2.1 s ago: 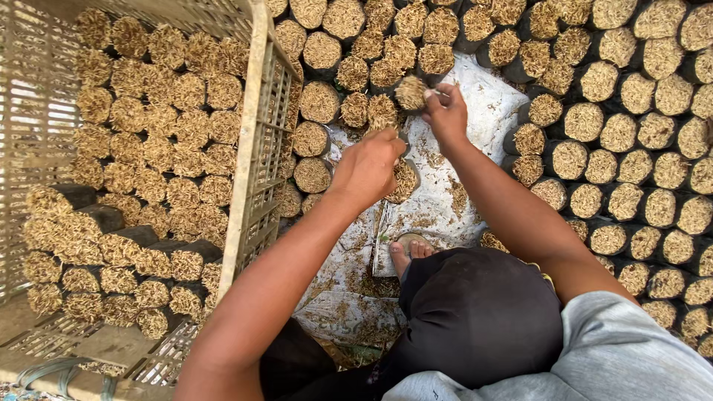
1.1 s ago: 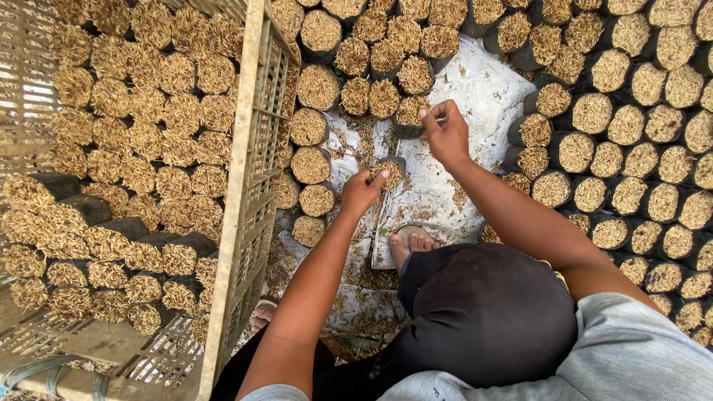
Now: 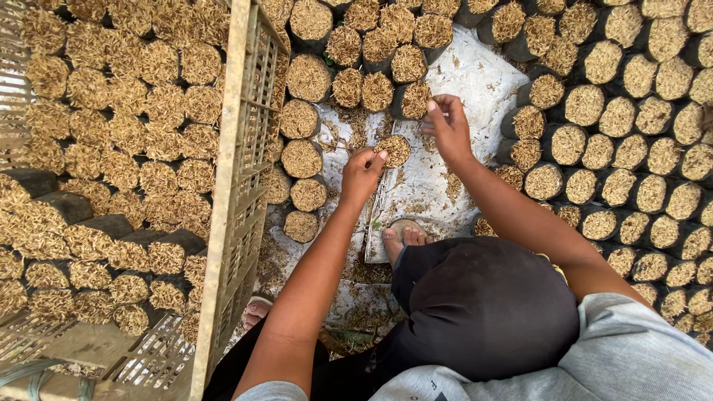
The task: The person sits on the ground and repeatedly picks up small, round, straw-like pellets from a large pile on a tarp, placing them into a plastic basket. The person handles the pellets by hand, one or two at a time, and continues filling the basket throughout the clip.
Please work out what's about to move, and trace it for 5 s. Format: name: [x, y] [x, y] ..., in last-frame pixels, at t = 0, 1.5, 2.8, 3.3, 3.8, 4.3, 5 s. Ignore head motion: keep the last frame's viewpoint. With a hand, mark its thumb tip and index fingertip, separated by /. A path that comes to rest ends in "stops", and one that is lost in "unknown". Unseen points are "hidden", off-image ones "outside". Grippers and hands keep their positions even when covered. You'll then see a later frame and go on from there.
pair of husk-filled seedling bags: hidden hidden [82, 189] [504, 79] [506, 60] [512, 62] [512, 62]
pair of husk-filled seedling bags: hidden [108, 279] [122, 240] [119, 238] [69, 229] [310, 182] [398, 164]
left hand: [386, 152]/[375, 167] [63, 220]/[55, 214] [110, 246]/[110, 250] [101, 249]/[106, 247] [50, 246]/[46, 247] [264, 209]/[285, 196] [394, 162]/[395, 161]
right hand: [430, 103]/[433, 102] [207, 171]/[201, 156] [117, 178]/[115, 164] [513, 87]/[516, 91] [512, 63]/[513, 65] [485, 104]/[490, 104] [405, 175]/[404, 157]

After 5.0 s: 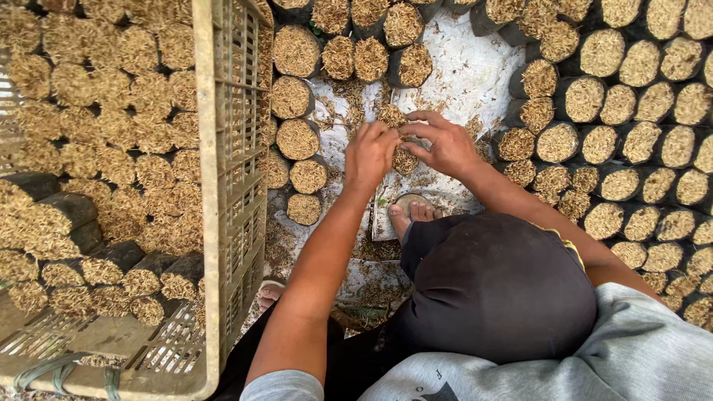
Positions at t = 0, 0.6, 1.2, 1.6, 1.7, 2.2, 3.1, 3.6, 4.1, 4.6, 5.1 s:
pair of husk-filled seedling bags: [397, 139] [459, 110] [439, 48] [439, 46] [441, 61] stops
pair of husk-filled seedling bags: hidden hidden hidden hidden hidden hidden outside [262, 133] [472, 67] [472, 86] [472, 86]
pair of husk-filled seedling bags: hidden hidden hidden hidden hidden hidden [58, 220] outside [314, 184] [378, 149] [383, 157]
left hand: [393, 138]/[394, 136] [403, 97]/[404, 60] [402, 100]/[406, 60] [405, 35]/[403, 4] [389, 24]/outside outside [49, 237]/[52, 230] outside [291, 195]/[299, 183] [370, 155]/[378, 150] [375, 154]/[374, 139]
right hand: [405, 150]/[403, 131] [472, 112]/[473, 108] [446, 53]/[451, 46] [441, 56]/[455, 25] [443, 47]/[463, 10] [80, 185]/[68, 172] outside unknown

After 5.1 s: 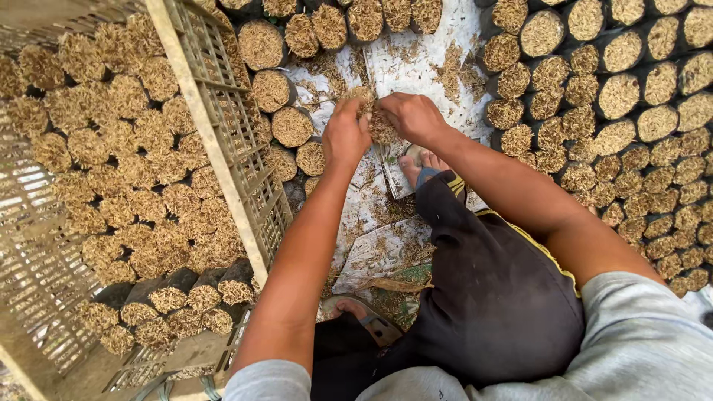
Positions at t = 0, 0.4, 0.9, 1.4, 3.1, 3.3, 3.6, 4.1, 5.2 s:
pair of husk-filled seedling bags: [373, 115] [473, 31] [462, 2] outside hidden hidden hidden hidden hidden
pair of husk-filled seedling bags: hidden hidden hidden hidden [231, 288] [231, 288] [231, 288] [240, 296] [321, 101]
left hand: [365, 115]/[360, 101] [383, 112]/[378, 90] [357, 129]/[352, 108] [359, 142]/[356, 128] [210, 338]/[212, 309] [136, 339]/[131, 318] [104, 366]/[93, 357] [101, 357]/[91, 349] [106, 349]/[99, 344]
right hand: [384, 112]/[380, 105] [486, 28]/[490, 26] outside [443, 12]/outside [286, 18]/outside [234, 25]/[225, 15] [192, 304]/[183, 297] [248, 298]/[244, 288] [327, 94]/[328, 93]

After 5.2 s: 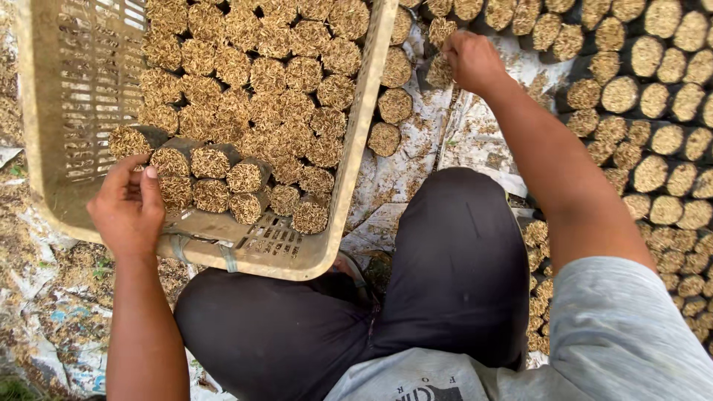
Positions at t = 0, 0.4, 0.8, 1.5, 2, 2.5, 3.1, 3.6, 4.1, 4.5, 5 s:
pair of husk-filled seedling bags: [438, 53] [423, 40] [422, 38] hidden hidden hidden hidden hidden hidden hidden hidden
pair of husk-filled seedling bags: [231, 169] [231, 169] [231, 169] [231, 169] [228, 168] [222, 147] [508, 32] [451, 47] [452, 35] [452, 35] hidden
pair of husk-filled seedling bags: [154, 149] [154, 149] [154, 149] [154, 149] [154, 151] [171, 138] [165, 146] [332, 79] [496, 60] [480, 56] [496, 53]
pair of husk-filled seedling bags: hidden hidden hidden hidden hidden hidden [230, 195] [230, 195] [230, 195] [230, 195] [253, 196]
left hand: [150, 170]/[146, 161] [146, 172]/[142, 162] [146, 169]/[146, 163] [143, 167]/[141, 159] [144, 171]/[146, 164] [141, 149]/[149, 148] [149, 152]/[148, 145] [322, 100]/[333, 78] [494, 59]/[506, 48] [471, 53]/[476, 48] [431, 77]/[431, 61]
right hand: [448, 49]/[450, 49] [433, 37]/[434, 40] [432, 39]/[441, 28] outside [230, 163]/[232, 164] [231, 135]/[235, 138] [523, 34]/[525, 36] [456, 50]/[458, 46] [498, 106]/[515, 77] [466, 89]/[484, 64] [486, 53]/[496, 50]

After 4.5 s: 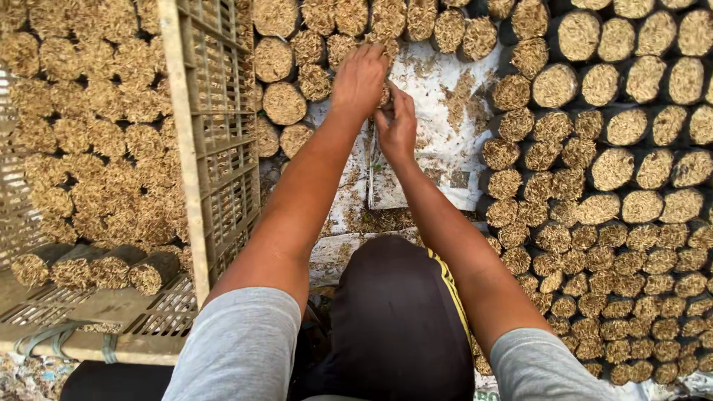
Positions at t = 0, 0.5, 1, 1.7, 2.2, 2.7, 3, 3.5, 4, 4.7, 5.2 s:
pair of husk-filled seedling bags: [385, 74] [342, 100] [342, 100] [342, 100] [342, 100] [342, 100] [342, 100] [342, 100] hidden hidden hidden
pair of husk-filled seedling bags: [134, 271] [155, 270] [177, 269] [167, 273] [90, 260] [434, 106] [413, 71] stops
pair of husk-filled seedling bags: [78, 270] [84, 271] [89, 271] [121, 254] [126, 249] [123, 254] [120, 254] [69, 217] [392, 141] [391, 159] [450, 91]
left hand: [372, 74]/[378, 66] [216, 170]/[214, 150] [65, 288]/[70, 284] [92, 266]/[86, 262] [107, 251]/[95, 252] [98, 257]/[87, 255] [98, 268]/[102, 251] [20, 252]/[29, 235] [375, 149]/[378, 138] [373, 172]/[373, 162] [347, 192]/[347, 183]
right hand: [378, 112]/[390, 82] [308, 113]/[320, 107] [159, 285]/[153, 287] [136, 281]/[148, 277] [76, 262]/[64, 261] [446, 106]/[446, 108] [426, 70]/[423, 73] [425, 93]/[436, 72] [430, 149]/[431, 134] [404, 164]/[402, 158] [469, 94]/[466, 95]

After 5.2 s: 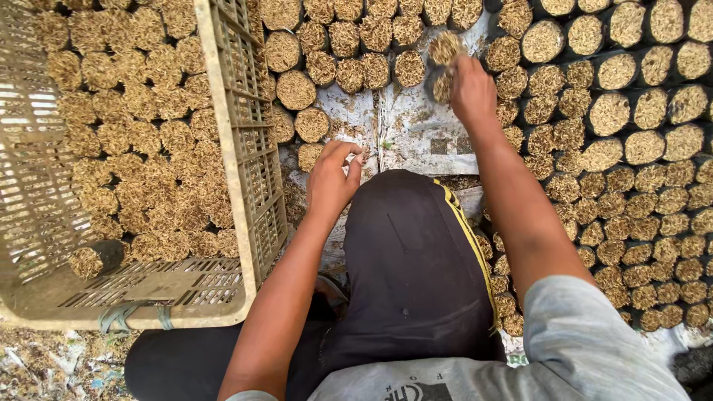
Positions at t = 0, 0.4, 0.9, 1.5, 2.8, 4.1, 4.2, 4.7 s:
beige plastic basket: [134, 145] [134, 145] [134, 145] [191, 149] [148, 165] [197, 180] [203, 181] [162, 192]
pair of husk-filled seedling bags: [442, 67] [435, 53] hidden hidden [443, 51] hidden hidden hidden
husk-filled black seedling bag: [94, 260] [94, 260] [94, 260] [103, 241] [478, 33] hidden hidden hidden
pair of husk-filled seedling bags: hidden hidden hidden hidden hidden [116, 222] [111, 215] [75, 240]
left hand: [359, 159]/[358, 152] [330, 188]/[331, 176] [17, 298]/[8, 284] [33, 293]/outside [48, 282]/[22, 273] [8, 292]/outside [14, 287]/[8, 270] [13, 287]/outside
right hand: [460, 65]/[457, 68] [446, 53]/[449, 44] [128, 225]/[126, 215] [104, 240]/[116, 241] [481, 44]/[472, 51] [111, 241]/[122, 231] [113, 241]/[118, 231] [103, 236]/[116, 225]

